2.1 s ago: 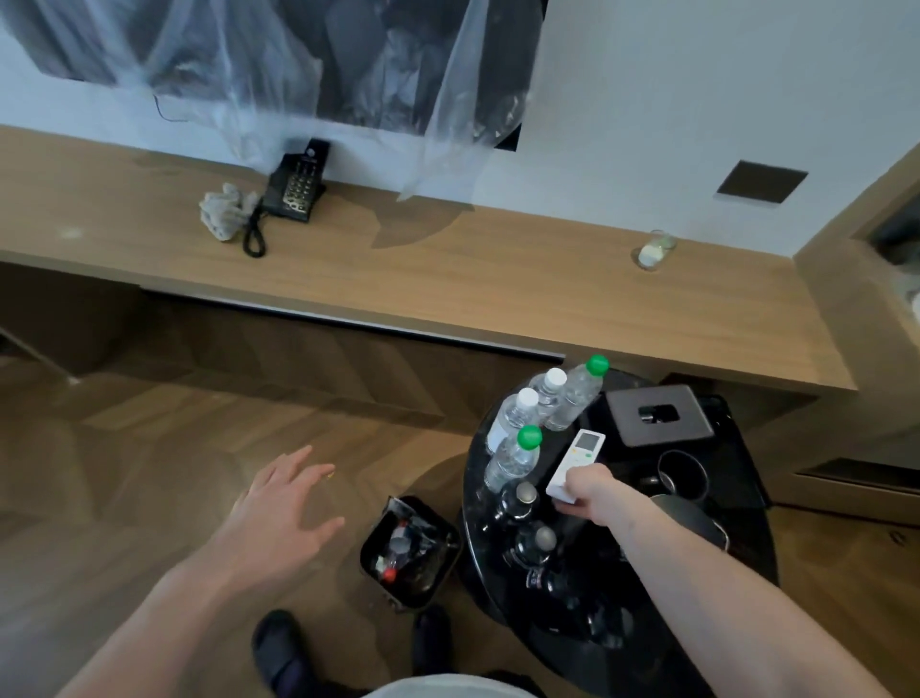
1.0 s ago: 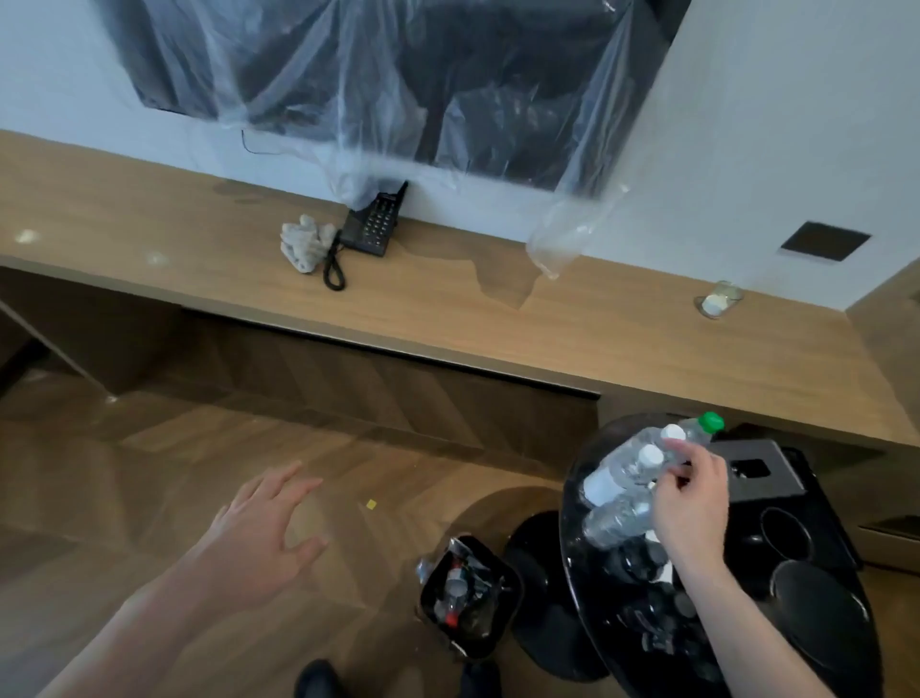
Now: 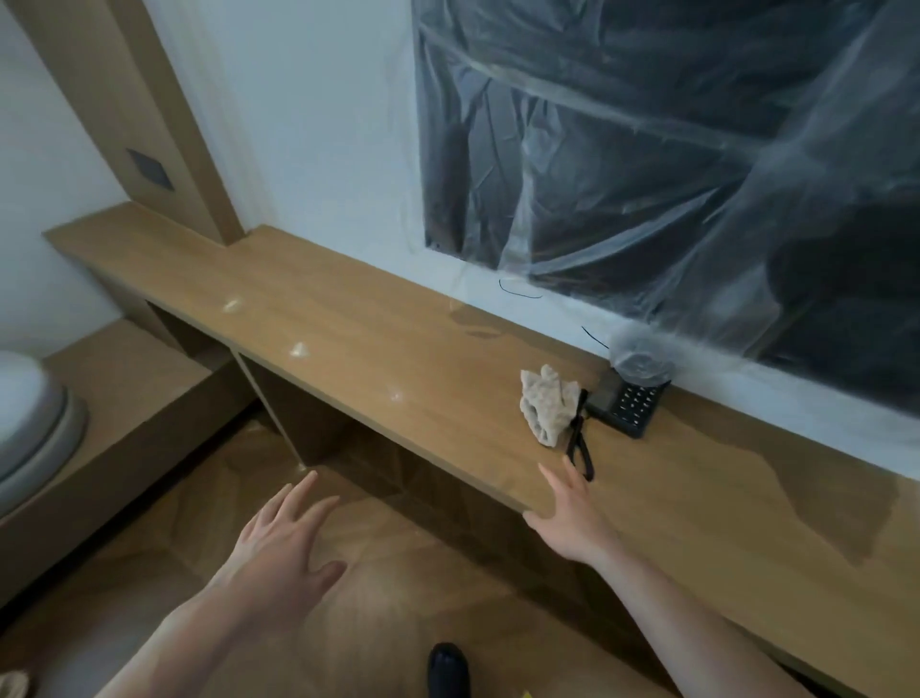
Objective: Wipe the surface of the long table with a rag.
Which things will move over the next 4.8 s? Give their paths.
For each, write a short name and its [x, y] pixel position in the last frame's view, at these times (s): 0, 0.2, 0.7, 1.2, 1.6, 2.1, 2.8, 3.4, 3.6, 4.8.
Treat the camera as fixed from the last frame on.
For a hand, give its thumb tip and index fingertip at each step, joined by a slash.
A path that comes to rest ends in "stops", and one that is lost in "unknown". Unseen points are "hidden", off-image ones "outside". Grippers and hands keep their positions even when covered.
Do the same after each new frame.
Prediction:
light grey rag: [548, 404] [548, 404] [513, 365] [370, 279] [295, 235] [280, 297] [287, 301] [268, 297] [259, 306] [272, 316]
left hand: [355, 551]/[342, 484] [341, 492]/[327, 440] [278, 428]/[272, 394] [174, 333]/[184, 310] [147, 291]/[152, 275] [149, 276]/[160, 264] [189, 290]/[172, 259] [186, 291]/[176, 264] stops
right hand: [523, 509]/[540, 460] [524, 452]/[541, 421] [483, 386]/[494, 371] [359, 250]/[361, 244] [273, 236]/[275, 217] [263, 289]/[286, 272] [240, 292]/[272, 284] [230, 295]/[239, 279] [227, 304]/[234, 289] [225, 308]/[243, 300]

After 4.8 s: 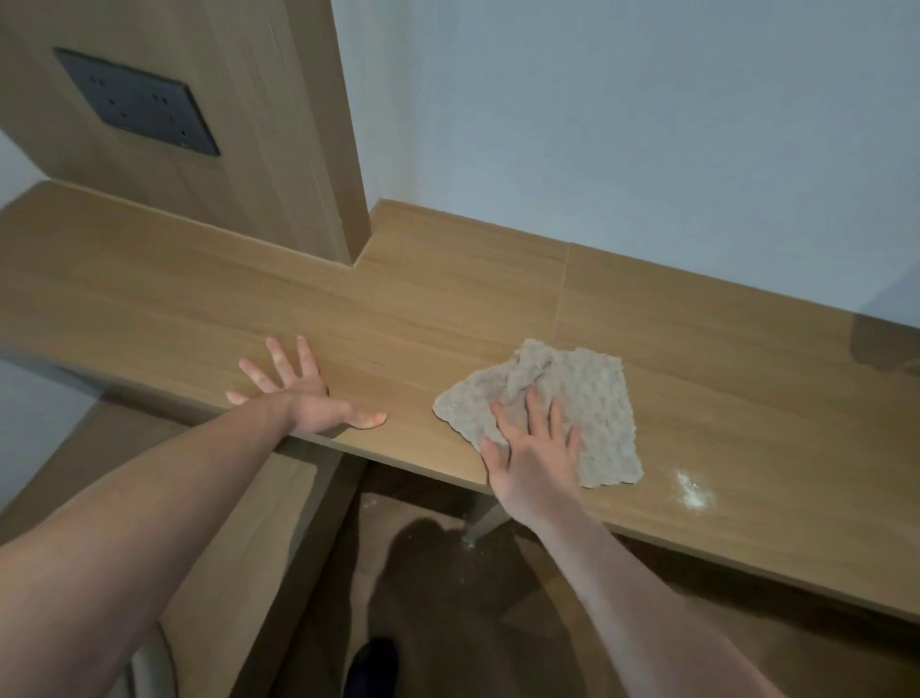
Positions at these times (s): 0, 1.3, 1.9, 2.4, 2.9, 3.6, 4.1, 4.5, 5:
light grey rag: [549, 412] [562, 421] [540, 370] [506, 369] [450, 415] [417, 370] [536, 387] [472, 465] [534, 438]
right hand: [489, 432]/[496, 396] [527, 424]/[546, 402] [527, 399]/[542, 381] [527, 383]/[527, 359] [439, 458]/[426, 402] [406, 408]/[387, 361] [541, 367]/[534, 333] [467, 497]/[443, 449] [519, 495]/[518, 441]

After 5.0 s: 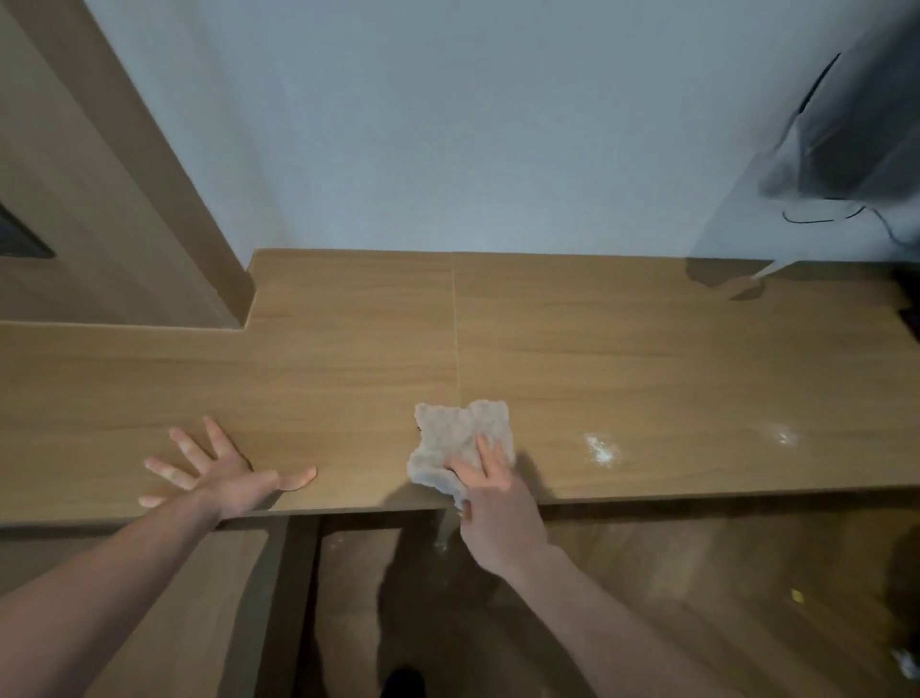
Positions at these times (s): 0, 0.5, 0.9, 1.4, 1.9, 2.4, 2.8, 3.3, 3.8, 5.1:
light grey rag: [460, 448] [698, 457] [648, 455] [710, 406] [770, 436] [732, 398] [603, 472] [713, 406] [528, 457] [750, 385]
left hand: [323, 471]/[215, 423] [489, 477]/[380, 411] [495, 484]/[380, 412] [496, 483]/[381, 413] [499, 480]/[381, 413] [497, 482]/[380, 414] [496, 481]/[378, 411] [494, 480]/[376, 411] [498, 481]/[377, 411] [444, 443]/[376, 411]
right hand: [459, 503]/[447, 455] [723, 440]/[708, 420] [610, 461]/[624, 438] [743, 374]/[737, 365] [734, 467]/[734, 428] [748, 407]/[740, 383] [595, 507]/[583, 470] [696, 435]/[688, 406] [536, 495]/[519, 439] [737, 413]/[746, 388]

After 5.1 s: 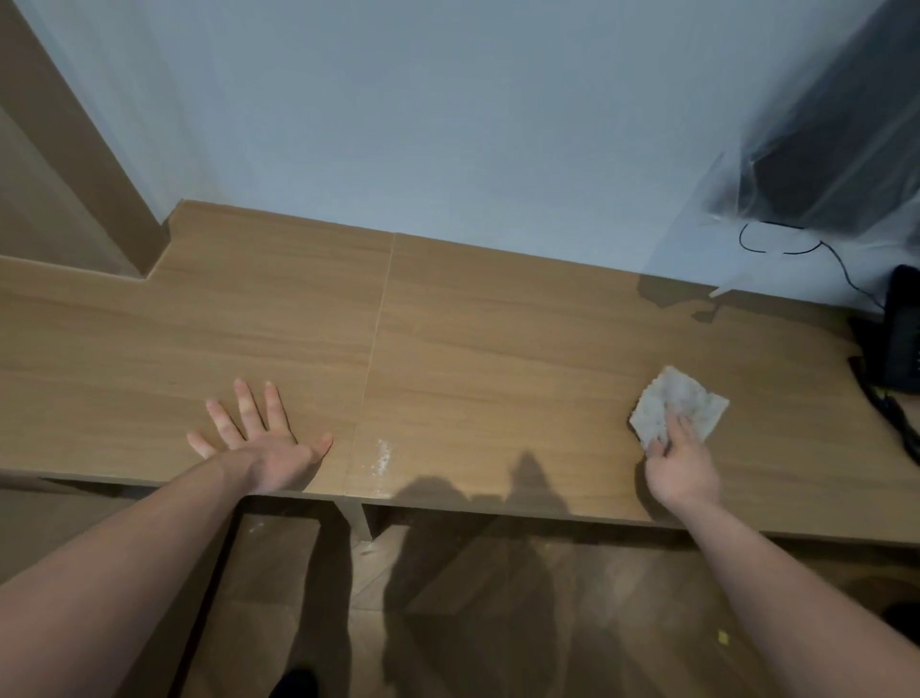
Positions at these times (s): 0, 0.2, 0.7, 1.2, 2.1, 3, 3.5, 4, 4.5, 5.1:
light grey rag: [676, 410] [578, 424] [713, 430] [474, 488] [427, 474] [366, 494] [401, 402] [451, 405] [210, 435] [510, 422]
left hand: [334, 429]/[269, 386] [335, 431]/[269, 387] [335, 431]/[272, 392] [333, 433]/[271, 394] [332, 429]/[263, 386] [221, 460]/[206, 396] [160, 450]/[125, 375] [161, 452]/[122, 366] stops
right hand: [657, 438]/[673, 413] [568, 480]/[569, 440] [711, 458]/[711, 434] [499, 551]/[478, 502] [424, 545]/[418, 496] [346, 520]/[347, 490] [364, 445]/[380, 420] [443, 459]/[451, 411] [196, 499]/[180, 454] [514, 465]/[517, 432]

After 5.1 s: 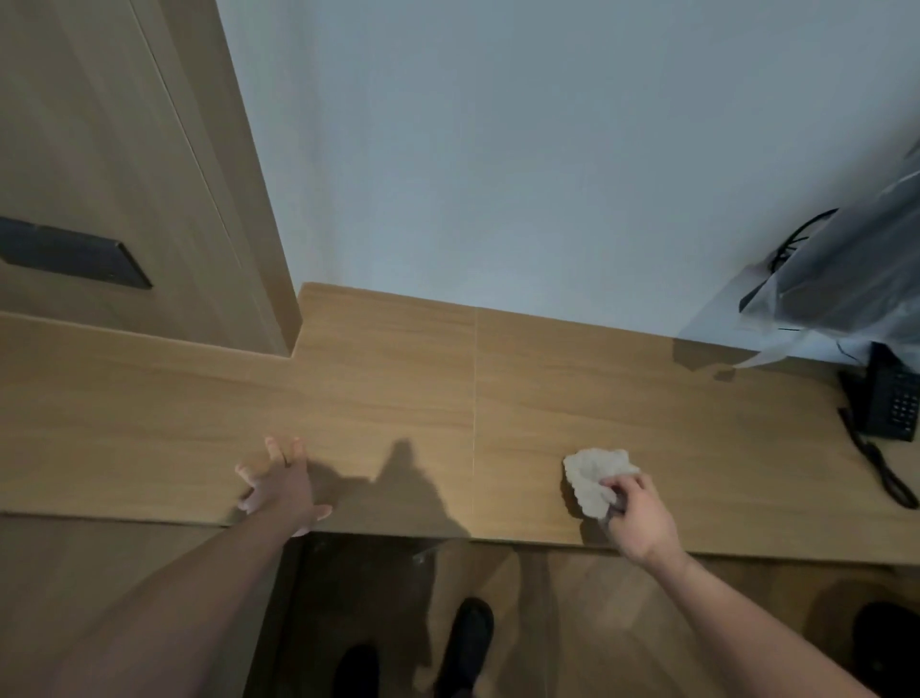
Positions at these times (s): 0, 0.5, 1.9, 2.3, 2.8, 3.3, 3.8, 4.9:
light grey rag: [599, 481] [570, 474] [263, 425] [447, 451] [492, 517] [432, 458] [421, 484] [646, 480]
left hand: [333, 506]/[295, 437] [334, 509]/[305, 453] [298, 459]/[279, 422] [466, 495]/[466, 449] [479, 555]/[501, 514] [484, 487]/[445, 454] [422, 511]/[419, 478] [684, 515]/[649, 490]
right hand: [608, 515]/[605, 488] [552, 516]/[566, 464] [547, 565]/[559, 520] [577, 603]/[586, 548] [669, 594]/[656, 532] [683, 549]/[672, 493] [650, 564]/[635, 503] [800, 590]/[787, 543]

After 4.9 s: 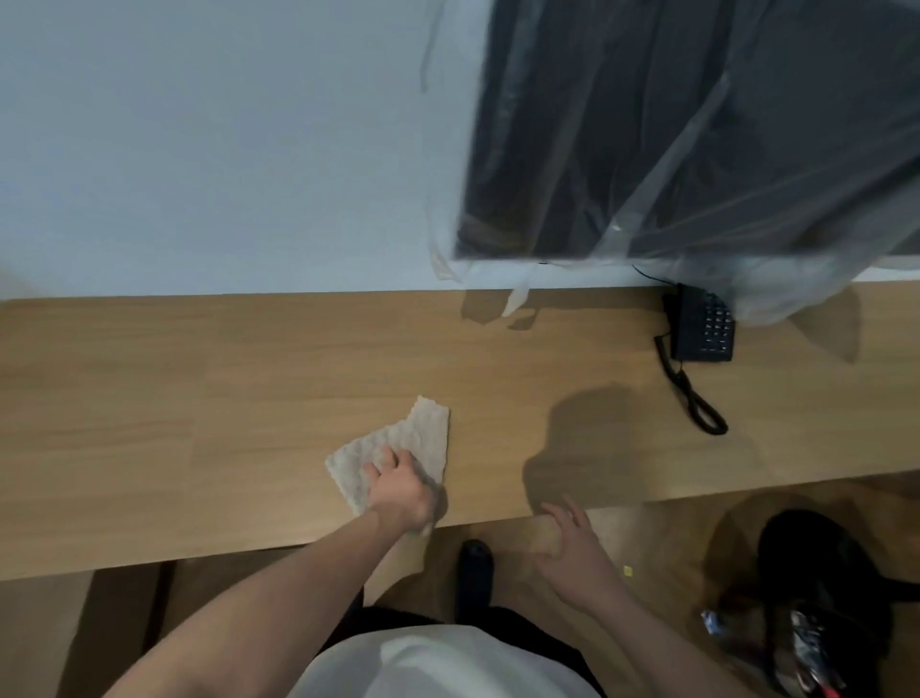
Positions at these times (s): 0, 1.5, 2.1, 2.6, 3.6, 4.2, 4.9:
light grey rag: [392, 459] [574, 451] [592, 437] [502, 459] [366, 466] [277, 473] outside
left hand: [425, 492]/[406, 467] [427, 563]/[414, 495] [413, 577]/[423, 504] [293, 581]/[278, 523] [217, 531]/[212, 476] [278, 535]/[274, 469] [38, 566]/[25, 539]
right hand: [537, 554]/[542, 502] [567, 480]/[574, 461] [604, 449]/[604, 436] [486, 501]/[496, 467] [336, 503]/[366, 467] [377, 531]/[397, 483] [341, 562]/[353, 495]

